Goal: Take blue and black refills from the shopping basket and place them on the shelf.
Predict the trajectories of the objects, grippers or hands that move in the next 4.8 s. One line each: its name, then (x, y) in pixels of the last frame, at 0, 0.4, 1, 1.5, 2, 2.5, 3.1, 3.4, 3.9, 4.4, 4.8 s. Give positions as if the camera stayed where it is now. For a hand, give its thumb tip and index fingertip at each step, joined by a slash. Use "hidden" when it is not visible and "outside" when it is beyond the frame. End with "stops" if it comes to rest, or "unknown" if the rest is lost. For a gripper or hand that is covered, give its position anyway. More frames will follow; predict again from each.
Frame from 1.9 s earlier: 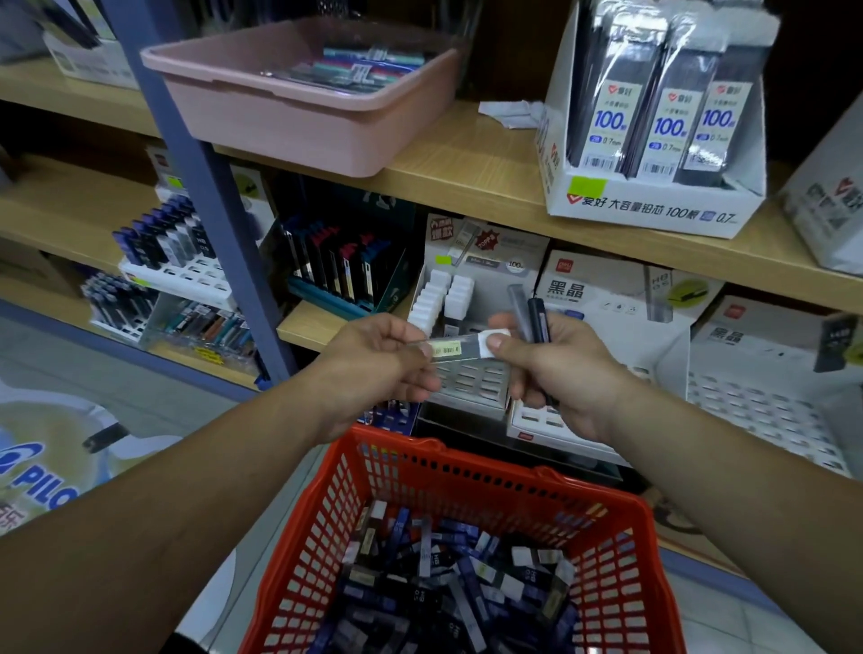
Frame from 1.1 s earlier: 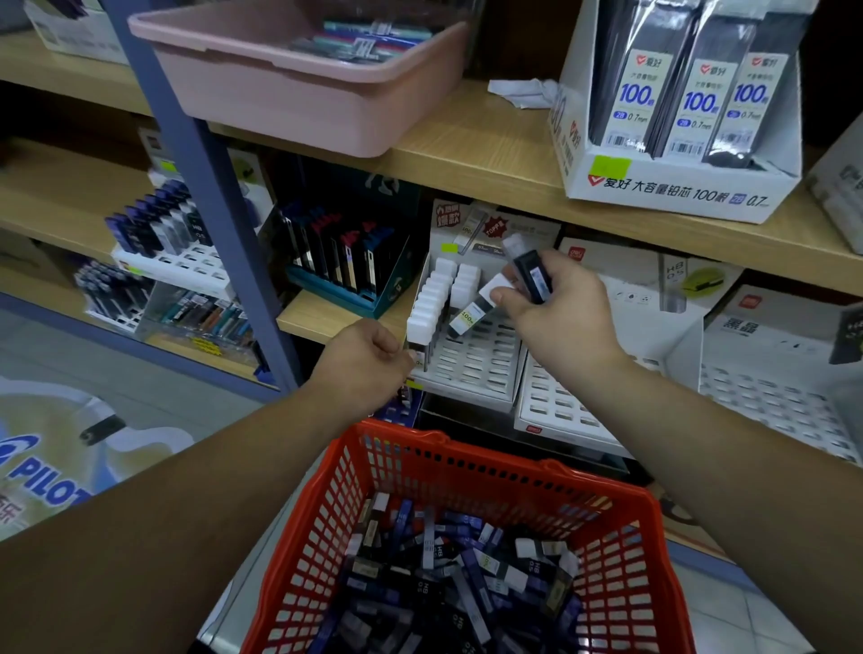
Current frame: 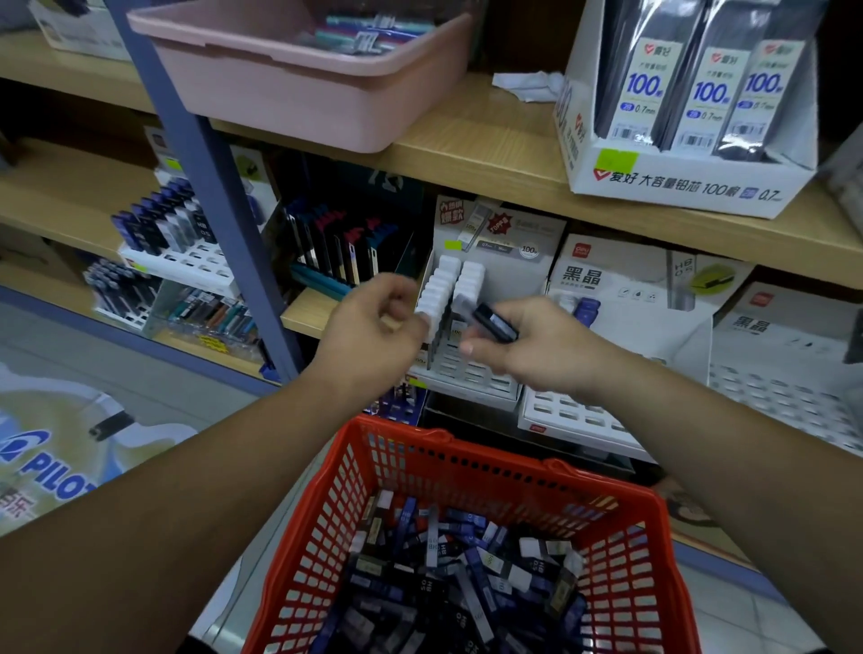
translucent grey refill case: (468, 310) (487, 342) (535, 335) (592, 349) (565, 330) (559, 338) (560, 330) (556, 332) stops
black refill case: (495, 324) (549, 335) (607, 313) (665, 313) (601, 310) (592, 308) (600, 302) (587, 308) (583, 356) (599, 338) (608, 323)
left hand: (421, 314)/(419, 288) (454, 339)/(458, 340) (519, 360)/(532, 371) (571, 366)/(569, 379) (542, 397)/(523, 362) (542, 398)/(526, 360) (540, 398)/(527, 361) (541, 397)/(528, 364) (577, 357)/(602, 332) (580, 365)/(577, 380) (552, 381)/(534, 350)
right hand: (463, 344)/(473, 350) (512, 365)/(511, 359) (568, 324)/(563, 327) (629, 330)/(636, 324) (584, 317)/(592, 306) (570, 322)/(583, 320) (581, 309)/(587, 301) (565, 316)/(571, 315) (579, 393)/(575, 341) (642, 342)/(629, 332) (635, 320)/(639, 309)

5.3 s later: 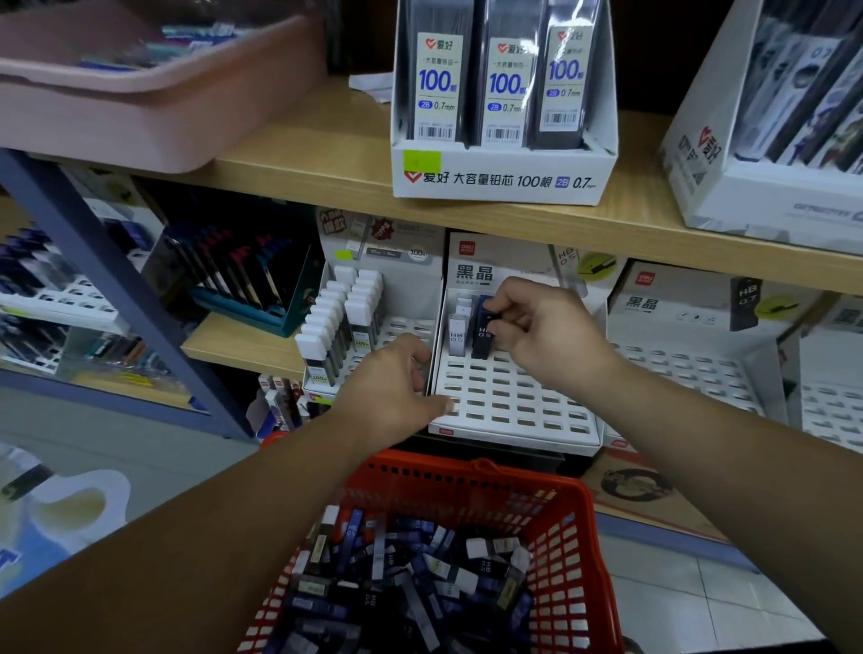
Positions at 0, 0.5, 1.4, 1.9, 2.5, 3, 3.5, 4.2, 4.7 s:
white-capped clear refill case: hidden hidden hidden hidden hidden (441, 529) (475, 555) (447, 546) (438, 447)
blue refill case: hidden hidden hidden hidden hidden hidden outside outside (546, 619)
translucent grey refill case: hidden hidden hidden hidden hidden hidden hidden (365, 555) (372, 511)
left hand: (455, 399)/(428, 357) (452, 386)/(429, 362) (363, 617)/(362, 601) outside/(351, 645) outside/(324, 631) (324, 627)/(331, 586) (327, 621)/(327, 568) (365, 586)/(351, 551) (383, 558)/(388, 532)
right hand: (498, 328)/(488, 318) (485, 353)/(494, 362) (423, 632)/(469, 560) (429, 594)/(454, 545) (397, 597)/(414, 539) (445, 566)/(435, 550) (459, 576)/(463, 583) (450, 560)/(444, 557) (374, 517)/(425, 487)

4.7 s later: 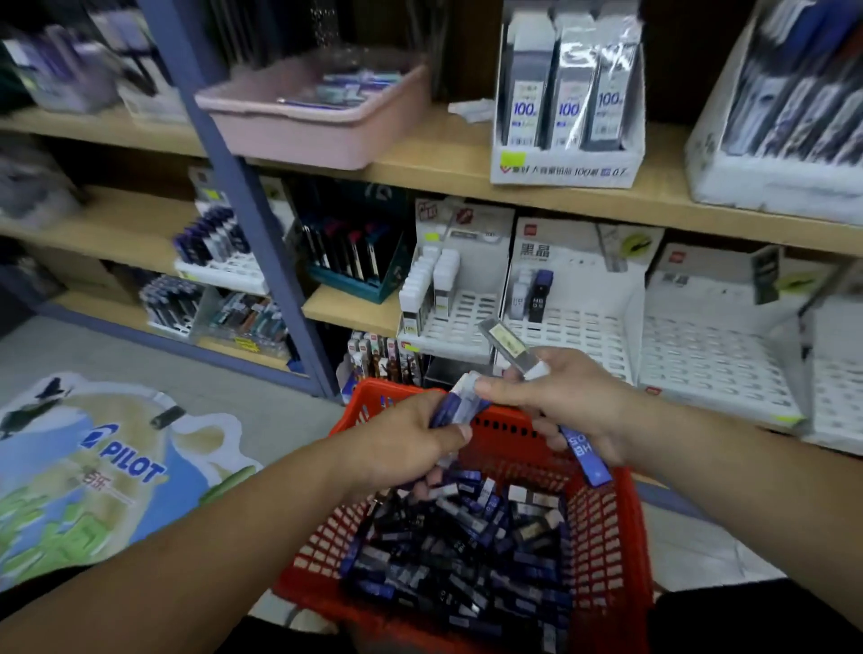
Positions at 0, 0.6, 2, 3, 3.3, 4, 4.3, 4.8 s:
black refill case: (537, 303) (537, 303) (537, 303) (537, 302) (537, 303) (559, 288) stops
white-capped clear refill case: (514, 348) (519, 308) (560, 326) (565, 277) (553, 271) (579, 257) (575, 264) (571, 265)
blue refill case: (585, 456) (592, 406) (635, 404) (601, 365) (595, 357) hidden hidden hidden
blue refill case: (468, 409) (485, 349) (528, 294) (514, 306) (516, 312) (517, 313) (516, 313) (520, 306)
translucent grey refill case: (462, 399) (471, 344) (511, 305) (502, 309) (505, 313) (505, 314) (504, 313) (506, 307)
white-capped clear refill case: hidden (460, 333) (503, 293) (493, 298) (497, 302) (497, 306) (495, 303) (496, 297)
left hand: (471, 426)/(472, 418) (490, 382)/(482, 365) (534, 324)/(534, 319) (526, 324)/(513, 317) (528, 332)/(517, 325) (528, 336)/(518, 328) (531, 336)/(518, 328) (544, 326)/(521, 323)
right hand: (473, 382)/(501, 382) (498, 340)/(502, 342) (565, 304)/(553, 335) (534, 295)/(549, 295) (534, 285)/(542, 278) (568, 272)/(573, 266) (568, 280)/(565, 261) (571, 276)/(561, 256)

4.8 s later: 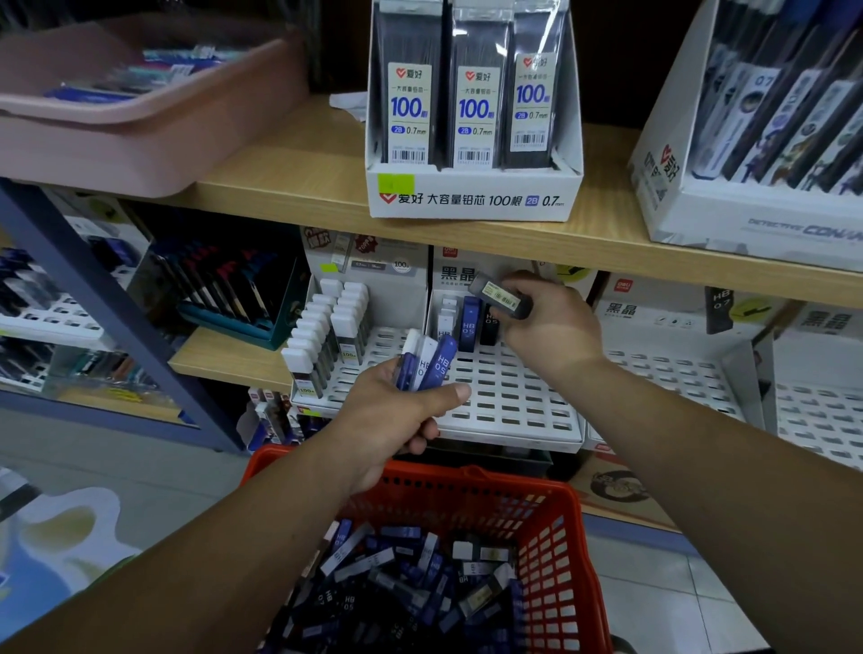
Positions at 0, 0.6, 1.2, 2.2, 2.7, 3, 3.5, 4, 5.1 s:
white-capped clear refill case: (502, 298) (511, 298) (483, 306) (512, 338) (543, 301) (500, 298) (482, 308) (493, 293) (451, 301)
blue refill case: hidden (562, 413) hidden (596, 440) (577, 420) (571, 418) (561, 414) (550, 409) hidden
blue refill case: (440, 364) (462, 357) (469, 336) (473, 326) (473, 326) (473, 326) hidden hidden hidden
blue refill case: hidden (440, 351) (424, 361) (481, 373) (486, 341) (475, 341) (469, 350) stops
translucent grey refill case: (423, 363) (426, 345) (403, 351) (418, 333) (439, 343) (437, 339) (441, 355) (450, 345) (441, 345)
blue refill case: hidden hidden hidden (403, 339) (419, 351) (422, 345) (413, 357) (418, 355) (409, 367)
white-capped clear refill case: (410, 351) (412, 336) (391, 339) (404, 315) (425, 327) (410, 330) (402, 340) (410, 339) (393, 342)
left hand: (470, 389)/(445, 380) (457, 353)/(451, 355) (436, 362)/(431, 358) (444, 348)/(440, 355) (456, 363)/(441, 360) (443, 362)/(438, 359) (439, 355)/(441, 364) (439, 362)/(442, 359) (421, 348)/(416, 356)
right hand: (503, 312)/(490, 287) (482, 333)/(491, 325) (479, 322)/(479, 316) (497, 363)/(498, 374) (511, 328)/(523, 320) (487, 319)/(489, 302) (476, 326)/(482, 324) (466, 319)/(470, 312) (448, 323)/(456, 321)

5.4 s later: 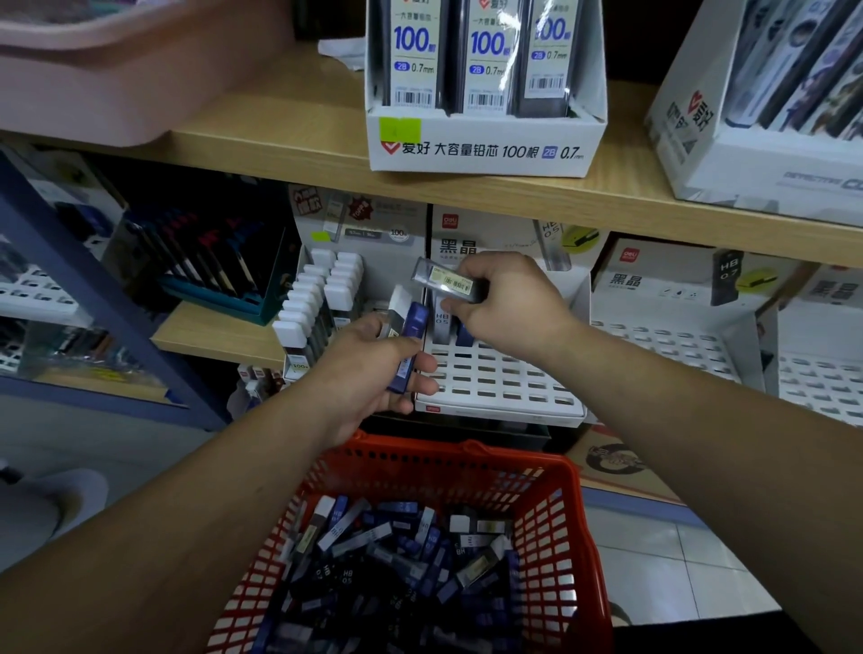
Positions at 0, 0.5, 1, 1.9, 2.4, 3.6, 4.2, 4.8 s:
white-capped clear refill case: (449, 282) (470, 267) (528, 275) (420, 281) (403, 279) (335, 299) (475, 279) (508, 249)
blue refill case: hidden (547, 390) (583, 411) (496, 401) (473, 413) (433, 393) (551, 413) (590, 388)
blue refill case: (409, 345) (405, 325) (468, 353) (394, 385) (325, 368) (303, 373) (418, 356) (468, 311)
white-capped clear refill case: (394, 313) (383, 304) (429, 320) (381, 350) (365, 353) (341, 335) hidden hidden
left hand: (416, 339)/(417, 333) (399, 336)/(408, 319) (436, 338)/(448, 341) (395, 379)/(399, 369) (362, 383)/(343, 389) (304, 389)/(308, 372) (388, 336)/(415, 349) (420, 373)/(413, 355)
right hand: (442, 299)/(450, 297) (448, 287)/(453, 292) (502, 315)/(501, 308) (393, 308)/(399, 317) (384, 302)/(387, 313) (338, 316)/(336, 313) (450, 308)/(458, 320) (485, 277)/(495, 275)

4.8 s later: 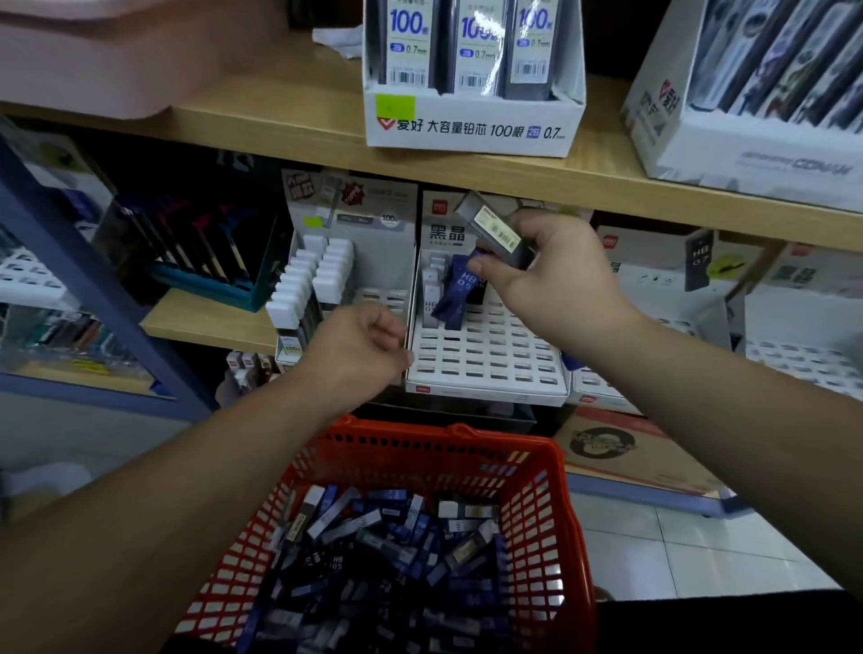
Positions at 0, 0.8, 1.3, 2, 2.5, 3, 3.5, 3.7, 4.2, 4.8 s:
white-capped clear refill case: (495, 229) (457, 287) (437, 305) (363, 316) (327, 301) (324, 312) stops
blue refill case: (572, 361) (564, 380) (560, 392) (477, 388) (429, 385) (423, 378) (418, 372) (416, 370) (457, 330) (487, 303)
blue refill case: (457, 290) (455, 321) (452, 296) stops
left hand: (411, 354)/(404, 336) (431, 360)/(425, 340) (433, 329)/(431, 270) (335, 345)/(344, 372) (308, 361)/(308, 356) (315, 366)/(310, 359) (319, 370)/(319, 379) (336, 368)/(331, 375) (459, 379)/(445, 369) (502, 345)/(485, 342)
right hand: (474, 258)/(483, 255) (456, 302)/(462, 302) (426, 337)/(445, 341) (383, 300)/(386, 293) (332, 292)/(335, 286) (318, 301)/(317, 288) (321, 296)/(317, 280) (311, 269)/(327, 281) (460, 214)/(444, 262) (500, 277)/(463, 260)

